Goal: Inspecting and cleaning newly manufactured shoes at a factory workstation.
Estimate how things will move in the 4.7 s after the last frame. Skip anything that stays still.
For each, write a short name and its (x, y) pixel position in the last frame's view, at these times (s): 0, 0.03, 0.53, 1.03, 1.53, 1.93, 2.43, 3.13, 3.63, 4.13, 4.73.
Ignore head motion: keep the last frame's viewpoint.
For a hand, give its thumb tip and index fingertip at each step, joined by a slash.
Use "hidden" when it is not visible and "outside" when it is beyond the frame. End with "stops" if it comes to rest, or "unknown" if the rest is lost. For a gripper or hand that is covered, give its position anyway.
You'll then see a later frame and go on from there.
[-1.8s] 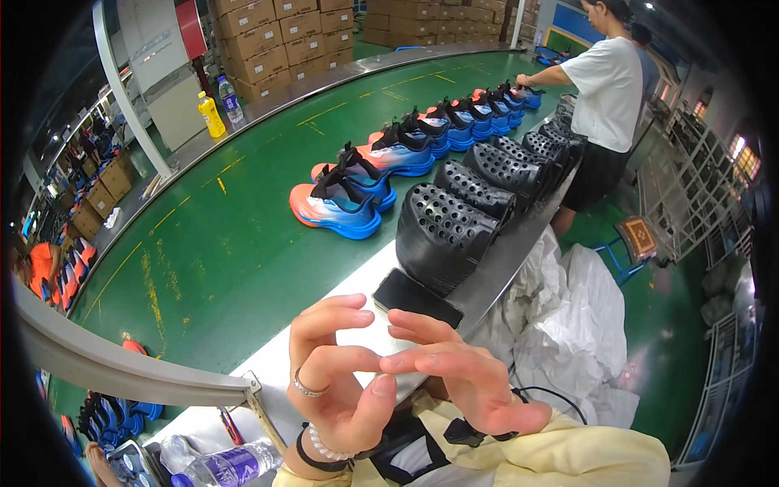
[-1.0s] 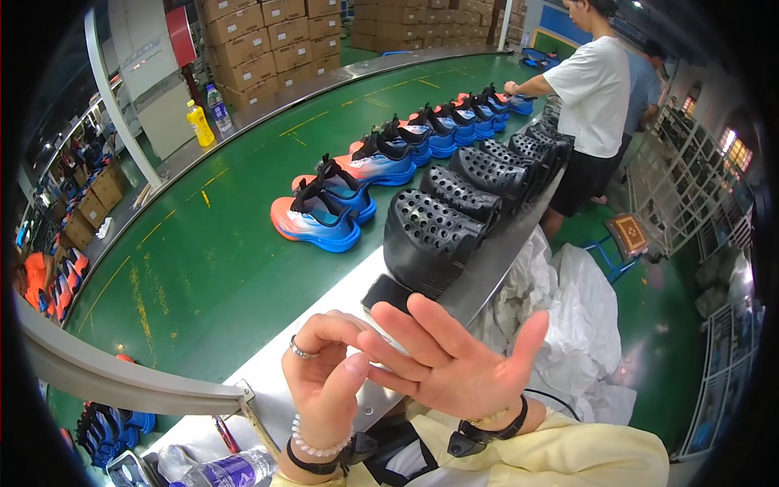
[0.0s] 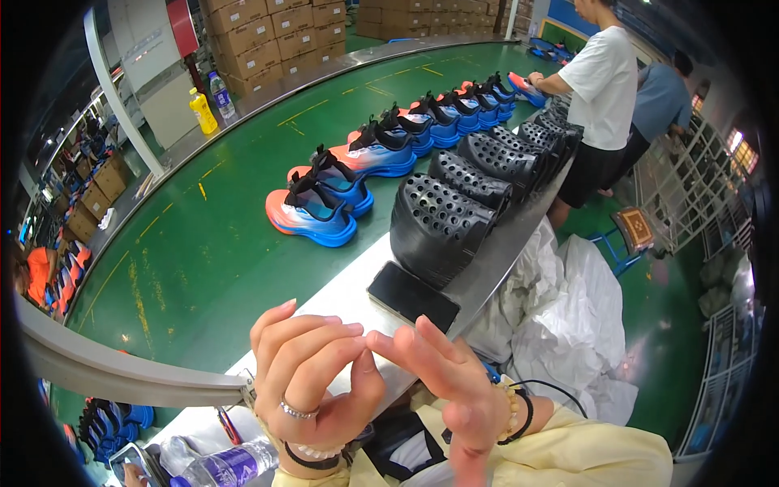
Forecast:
blue and coral sneaker: (310, 217) (310, 217) (310, 217) (310, 217) (310, 217) (310, 217) (310, 217) (310, 217) (311, 212) (307, 223) (295, 229)
black perforated shoe insert: (443, 209) (443, 209) (443, 209) (443, 209) (443, 209) (443, 209) (443, 209) (443, 209) (487, 177) (399, 187) (295, 213)
left hand: (358, 346)/(362, 341) (359, 346)/(364, 340) (380, 324)/(374, 314) (385, 314)/(384, 304) (415, 305)/(414, 297) (414, 294)/(411, 282) (426, 285)/(425, 270) (429, 250)/(429, 232) (337, 232)/(324, 225) (335, 244)/(295, 230) (332, 246)/(305, 239)
right hand: outside/(432, 410) outside/(435, 408) outside/(412, 392) (564, 429)/(552, 256) (545, 445)/(572, 273) (490, 436)/(498, 353) (576, 400)/(545, 243) (504, 309)/(495, 195) (488, 196)/(517, 186) (413, 190)/(447, 167) (298, 221)/(311, 207)

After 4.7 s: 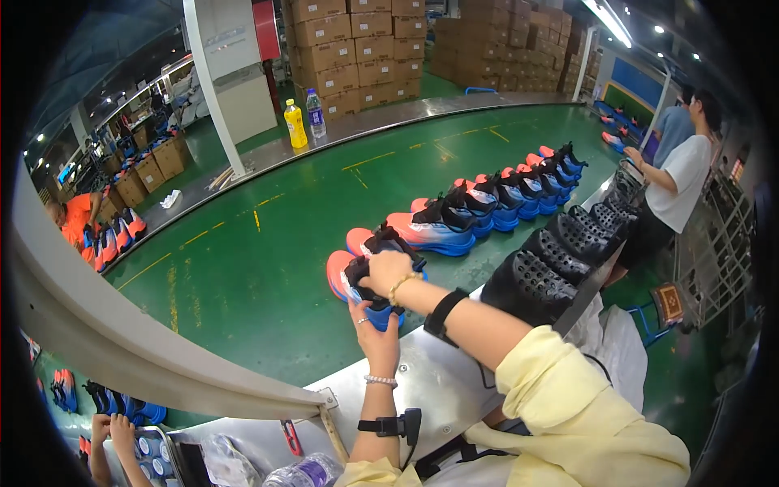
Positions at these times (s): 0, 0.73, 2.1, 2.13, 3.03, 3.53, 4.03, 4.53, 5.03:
blue and coral sneaker: (360, 290) (349, 290) (347, 291) (346, 291) (323, 307) stops
blue and coral sneaker: (385, 247) (385, 247) (385, 247) (385, 247) (386, 275) (380, 277) (373, 273) (366, 270) (358, 273)
black perforated shoe insert: (557, 254) (557, 254) (556, 247) (557, 246) (403, 271) (381, 266) (376, 262) hidden hidden
left hand: (394, 314)/(369, 303) (352, 323)/(340, 311) (342, 300)/(315, 277) (341, 301)/(313, 278) (422, 299)/(403, 290) (418, 303)/(402, 295) (414, 306)/(398, 297) (412, 304)/(397, 299) (406, 303)/(393, 298)
right hand: (365, 283)/(379, 272) (395, 315)/(394, 296) (575, 259)/(585, 246) (575, 258)/(585, 246) (412, 271)/(425, 262) (387, 280)/(397, 259) (378, 273)/(382, 272) (375, 274)/(380, 271) (361, 270)/(373, 270)

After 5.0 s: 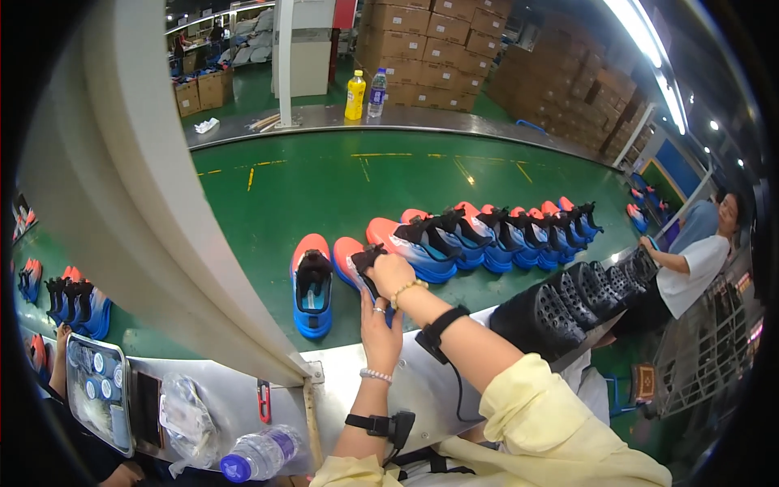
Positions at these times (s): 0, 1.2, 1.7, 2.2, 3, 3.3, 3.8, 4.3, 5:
blue and coral sneaker: (360, 269) (357, 281) (341, 260) (328, 271) stops
blue and coral sneaker: (410, 248) (410, 248) (410, 248) (397, 259) (394, 266) (388, 264) (380, 261) (359, 273) (359, 273)
black perforated shoe insert: (569, 310) (569, 310) (569, 310) (559, 310) (422, 269) (396, 256) hidden hidden hidden
left hand: (398, 312)/(388, 303) (355, 285)/(342, 257) (366, 238)/(349, 214) (427, 285)/(417, 276) (427, 300)/(398, 275) (428, 302)/(412, 281) (423, 300)/(411, 290) (381, 276)/(358, 238) (405, 248)/(392, 218)
right hand: (366, 267)/(377, 270) (381, 304)/(385, 286) (577, 297)/(587, 278) (567, 331)/(589, 327) (431, 270)/(452, 258) (399, 269)/(410, 263) (393, 261)/(399, 263) (630, 292)/(633, 281) (593, 310)/(606, 299)

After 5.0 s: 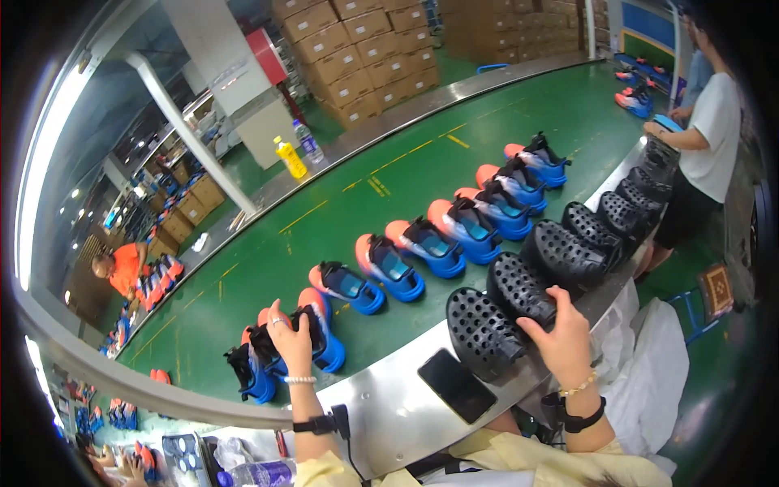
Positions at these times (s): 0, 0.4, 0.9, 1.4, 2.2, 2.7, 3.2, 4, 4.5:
blue and coral sneaker: (348, 287) (347, 304) (340, 319) (337, 314) (335, 315) (317, 317) (313, 324) stops
blue and coral sneaker: (389, 268) (389, 268) (389, 268) (389, 268) (389, 268) (389, 268) (355, 286) (363, 308) (360, 299)
black perforated shoe insert: (523, 289) (527, 283) (350, 328) (344, 308) (341, 308) hidden hidden hidden hidden
black perforated shoe insert: (484, 328) (484, 328) (484, 328) (484, 328) (484, 328) (484, 328) (488, 328) (386, 312) (372, 286)
left hand: (306, 318)/(281, 301) (364, 322)/(353, 316) (367, 348)/(351, 336) (365, 348)/(352, 338) (364, 349)/(349, 342) (339, 350)/(323, 339) (383, 309)/(368, 293) (394, 333)/(357, 315) (392, 336)/(377, 321)
right hand: (524, 320)/(553, 291) (530, 313)/(560, 282) (340, 339)/(364, 321) (340, 325)/(348, 314) (332, 323)/(349, 318) (311, 347)/(323, 335) (489, 351)/(530, 336) (379, 310)/(404, 294) (371, 297)/(380, 295)

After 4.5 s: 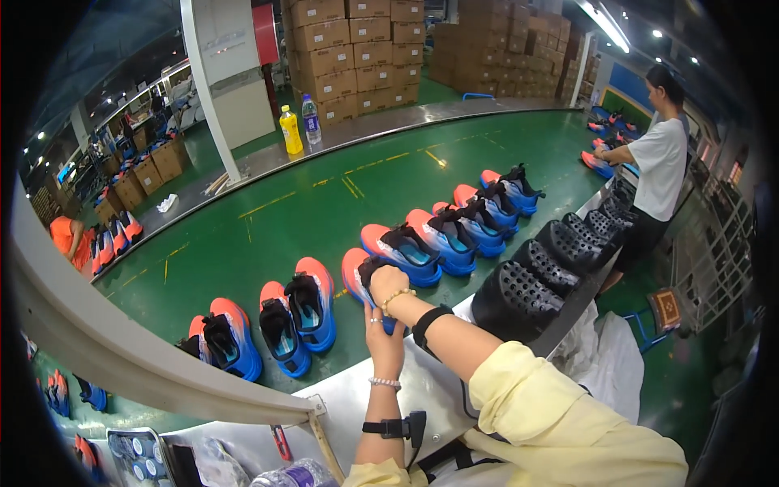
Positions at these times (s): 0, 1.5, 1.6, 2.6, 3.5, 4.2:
blue and coral sneaker: (368, 281) (373, 289) (375, 287) (355, 301) stops
blue and coral sneaker: (403, 253) (403, 253) (403, 253) (407, 273) (393, 270) (387, 272)
black perforated shoe insert: (548, 265) (552, 263) (554, 261) (459, 274) (400, 264) (392, 266)
left hand: (400, 321)/(384, 306) (361, 293)/(342, 273) (360, 294)/(341, 275) (434, 300)/(422, 287) (428, 302)/(418, 292) (428, 303)/(417, 292)
right hand: (371, 283)/(380, 283) (560, 279)/(571, 268) (560, 278)/(572, 267) (473, 275)/(483, 261) (402, 278)/(417, 260) (400, 278)/(406, 273)

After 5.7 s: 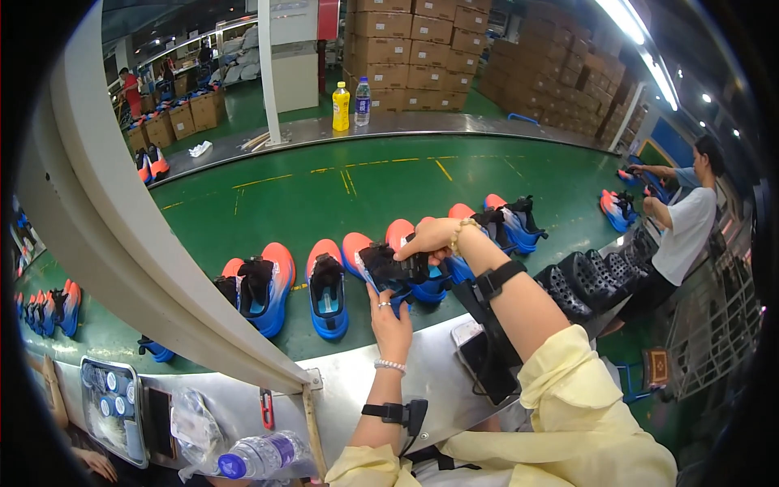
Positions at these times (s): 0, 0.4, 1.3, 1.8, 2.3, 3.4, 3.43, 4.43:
blue and coral sneaker: (371, 268) (363, 265) (359, 264) (365, 280) (361, 281) (348, 285) (347, 285) (338, 284)
black perforated shoe insert: (397, 267) (371, 260) (364, 258) hidden hidden hidden hidden hidden
left hand: (404, 304)/(392, 294) (397, 305)/(387, 294) (389, 303)/(379, 293) (370, 298)/(355, 291) (366, 269)/(339, 256) (351, 294)/(328, 269) (349, 295)/(329, 273) (373, 315)/(356, 305)
right hand: (397, 260)/(426, 261) (377, 278)/(384, 273) (359, 270)/(377, 272) (438, 335)/(445, 360) (475, 387)/(470, 402) (472, 407)/(470, 415) (475, 406)/(473, 414) (563, 318)/(581, 313)

